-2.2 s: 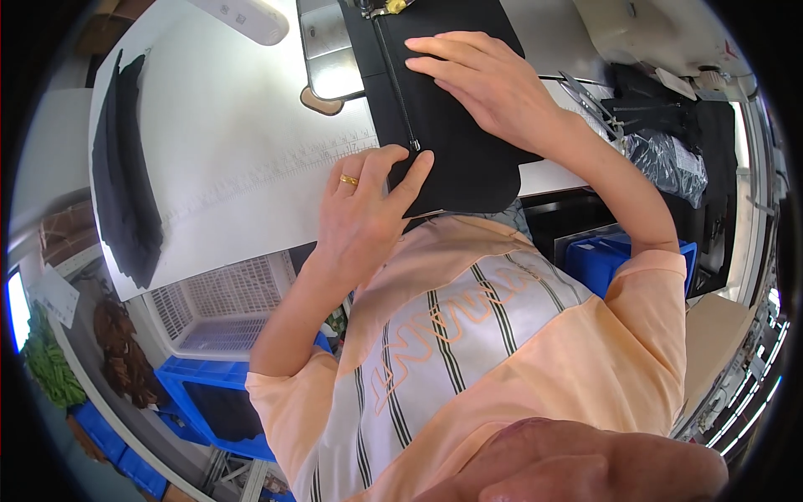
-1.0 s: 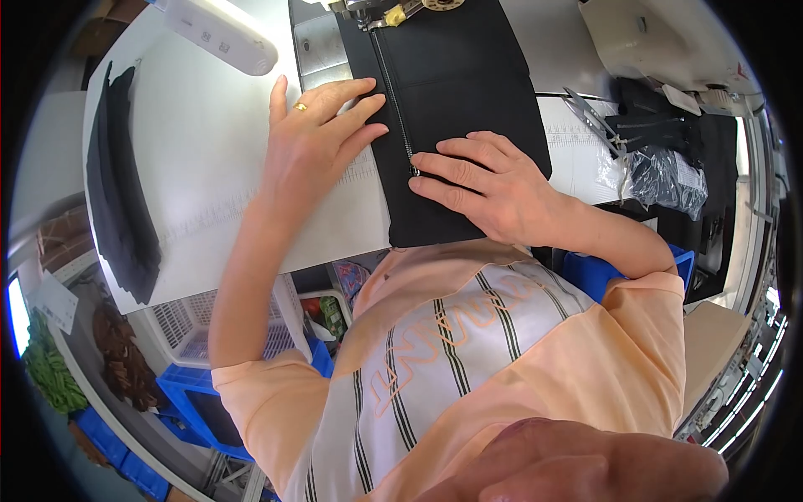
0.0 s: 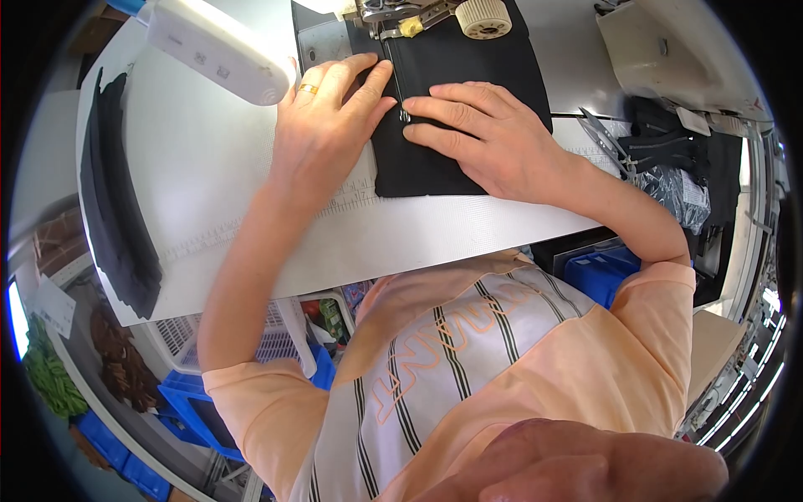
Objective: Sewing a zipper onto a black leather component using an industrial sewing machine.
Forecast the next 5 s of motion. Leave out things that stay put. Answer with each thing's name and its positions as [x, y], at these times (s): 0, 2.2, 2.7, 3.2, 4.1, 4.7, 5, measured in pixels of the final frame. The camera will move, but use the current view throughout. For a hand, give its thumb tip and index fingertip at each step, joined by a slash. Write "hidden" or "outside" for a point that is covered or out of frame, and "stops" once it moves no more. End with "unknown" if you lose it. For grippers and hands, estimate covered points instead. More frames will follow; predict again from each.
black leather panel with sewn zipper: [452, 78] [438, 53] [454, 48] [438, 52] [473, 103] [442, 115] [441, 117]
left hand: [383, 103]/[382, 74] [386, 81]/[383, 54] [399, 73]/[399, 47] [377, 76]/[385, 48] [376, 93]/[371, 61] [387, 102]/[379, 64] [394, 106]/[387, 62]

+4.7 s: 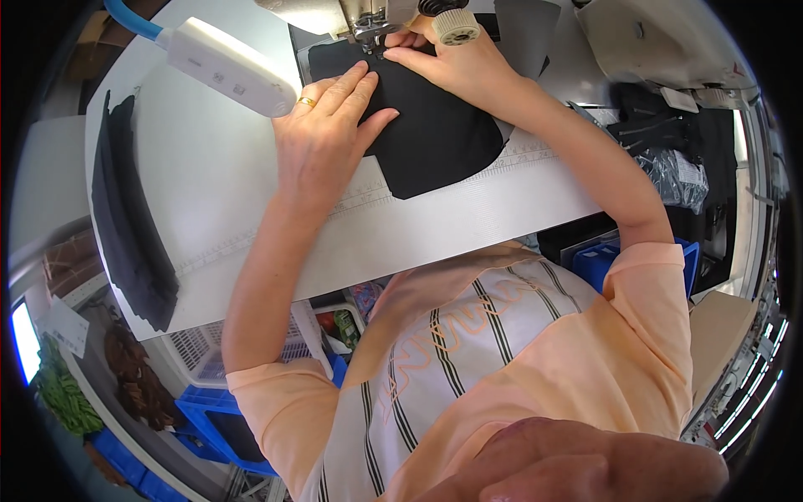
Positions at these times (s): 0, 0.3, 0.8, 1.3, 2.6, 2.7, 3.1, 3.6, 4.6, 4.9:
black leather panel with sewn zipper: [439, 119] [438, 121] [431, 115] [429, 112] [441, 93] [441, 96] [433, 107] [445, 165] [489, 283] [483, 283]
metal thread snips: [593, 126] [593, 126] [593, 126] [593, 126] [593, 126] [593, 126] [593, 126] [563, 129] [471, 143] [506, 126]
left hand: [387, 111]/[377, 76] [393, 114]/[384, 74] [388, 103]/[375, 66] [385, 101]/[381, 67] [385, 98]/[380, 62] [384, 98]/[379, 62] [387, 101]/[383, 69] [351, 111]/[369, 78] [460, 249]/[471, 220] [448, 245]/[464, 217]
right hand: [394, 54]/[392, 40] [430, 76]/[396, 64] [425, 75]/[396, 54] [422, 71]/[393, 53] outside outside [418, 83]/[415, 50] [460, 123]/[474, 131] [475, 149]/[484, 129] [432, 138]/[443, 116]

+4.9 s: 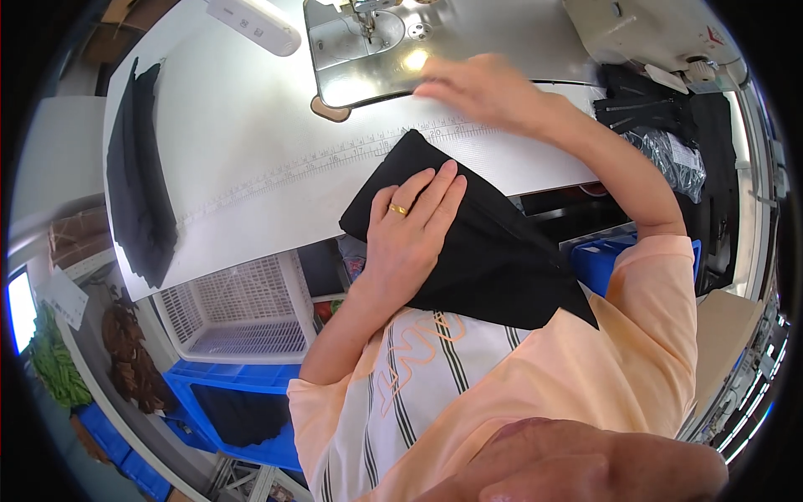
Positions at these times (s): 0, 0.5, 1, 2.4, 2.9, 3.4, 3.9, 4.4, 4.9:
black leather panel with sewn zipper: [470, 245] [442, 199] [416, 132] [383, 120] [378, 118] [381, 119] [319, 226] [308, 392] hidden
metal thread snips: [505, 71] [570, 34] stops
left hand: [436, 206]/[451, 177] [347, 123]/[342, 118] [303, 98]/[308, 92] [301, 92]/[301, 96] [276, 74]/[290, 85] [277, 75]/[296, 73] [267, 231]/[260, 203] [298, 406]/[299, 410] [147, 230]/[139, 227]
right hand: [422, 105]/[434, 87] [471, 153]/[483, 144] [463, 73]/[490, 68] [450, 37]/[468, 43] [461, 42]/[453, 37] [463, 36]/[454, 30] [487, 14]/[465, 6] [495, 26]/[480, 7] [564, 13]/outside

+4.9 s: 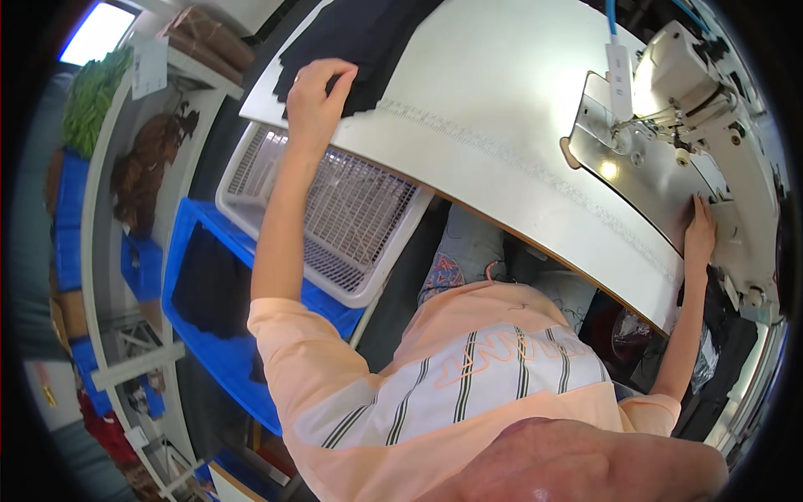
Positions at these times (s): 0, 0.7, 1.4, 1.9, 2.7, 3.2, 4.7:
black leather panel with slot: [358, 44] [392, 32] [475, 70] [454, 68] stops
black rectangular lining fabric: hidden hidden [739, 346] [751, 344] [584, 232] [592, 219] [583, 222]
left hand: [355, 76]/[347, 68] [375, 57]/[373, 47] [478, 124]/[492, 112] [514, 136]/[540, 120] [520, 226]/[544, 218] [539, 203]/[549, 196] [572, 181]/[587, 163]
right hand: [698, 210]/[699, 193] [662, 265]/[676, 247] [733, 340]/[738, 338] [758, 367]/[762, 362] [608, 287]/[618, 261] [630, 251]/[634, 251] [719, 313]/[720, 305]

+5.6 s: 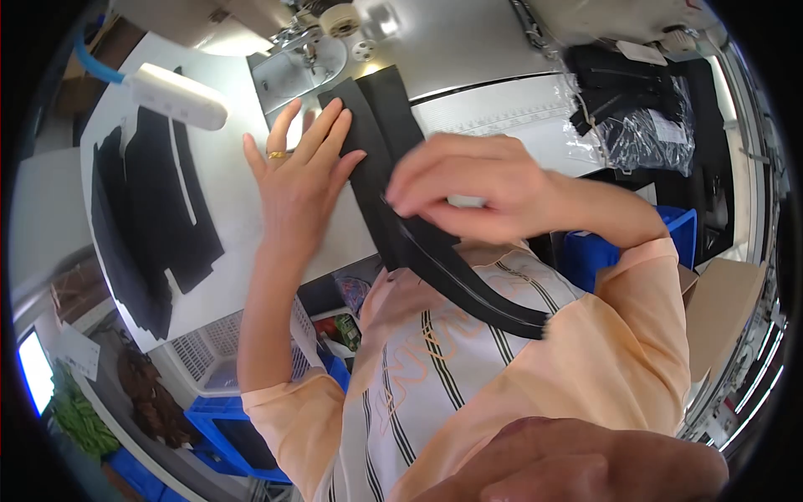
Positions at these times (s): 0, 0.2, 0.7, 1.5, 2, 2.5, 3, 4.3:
black rectangular lining fabric: [389, 157] [409, 170] [409, 166] [412, 175] [407, 175] [405, 174] [405, 179] [404, 170]
black zipper with metal teeth: [452, 276] [377, 173] [380, 169] [378, 171] [375, 170] [375, 163] [375, 170] [369, 163]
left hand: [345, 160]/[340, 120] [335, 152]/[332, 126] [341, 157]/[333, 122] [334, 151]/[327, 123] [314, 131]/[316, 116] [313, 129]/[310, 110] [343, 150]/[315, 111] [216, 271]/[198, 258]
right hand: [444, 194]/[432, 193] [362, 119]/[352, 111] [365, 116]/[345, 108] [355, 134]/[337, 111] [352, 131]/[322, 100] [372, 149]/[344, 117] [367, 163]/[344, 113] [367, 141]/[342, 113]

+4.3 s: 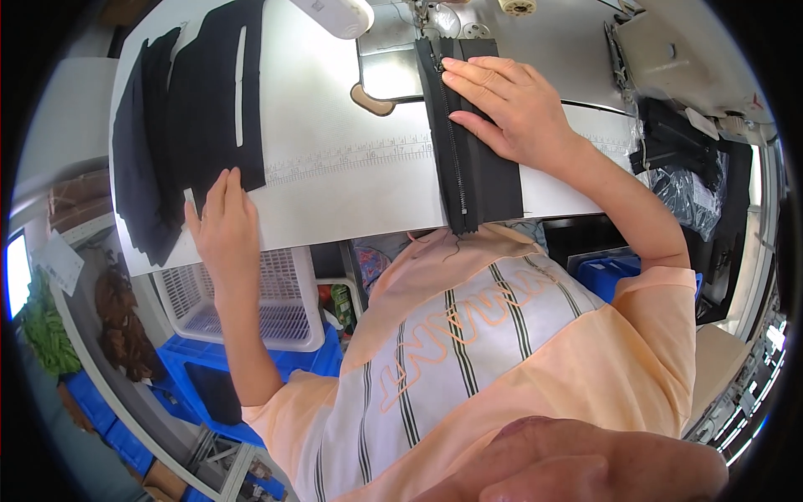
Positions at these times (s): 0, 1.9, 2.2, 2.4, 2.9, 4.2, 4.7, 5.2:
black leather panel with slot: [216, 107] [407, 153] [279, 165] [371, 175] [386, 140] [400, 150] [399, 159] [399, 162]
black rectangular lining fabric: [487, 153] [549, 168] [550, 170] [550, 170] [550, 170] [502, 174] [505, 177] [503, 184]
black zipper with metal teeth: [452, 136] [523, 146] [525, 147] [525, 147] [525, 147] [450, 142] [454, 147] [454, 149]
left hand: [246, 192]/[231, 173] [450, 243]/[461, 219] [345, 246]/[356, 197] [398, 271]/[409, 245] [432, 220]/[440, 192] [429, 260]/[450, 221] [422, 251]/[452, 222] [419, 255]/[452, 223]
right hand: [458, 114]/[448, 78] [535, 126]/[537, 92] [536, 126]/[538, 92] [535, 125]/[536, 91] [533, 126]/[535, 92] [475, 112]/[459, 82] [477, 112]/[466, 81] [480, 122]/[466, 88]

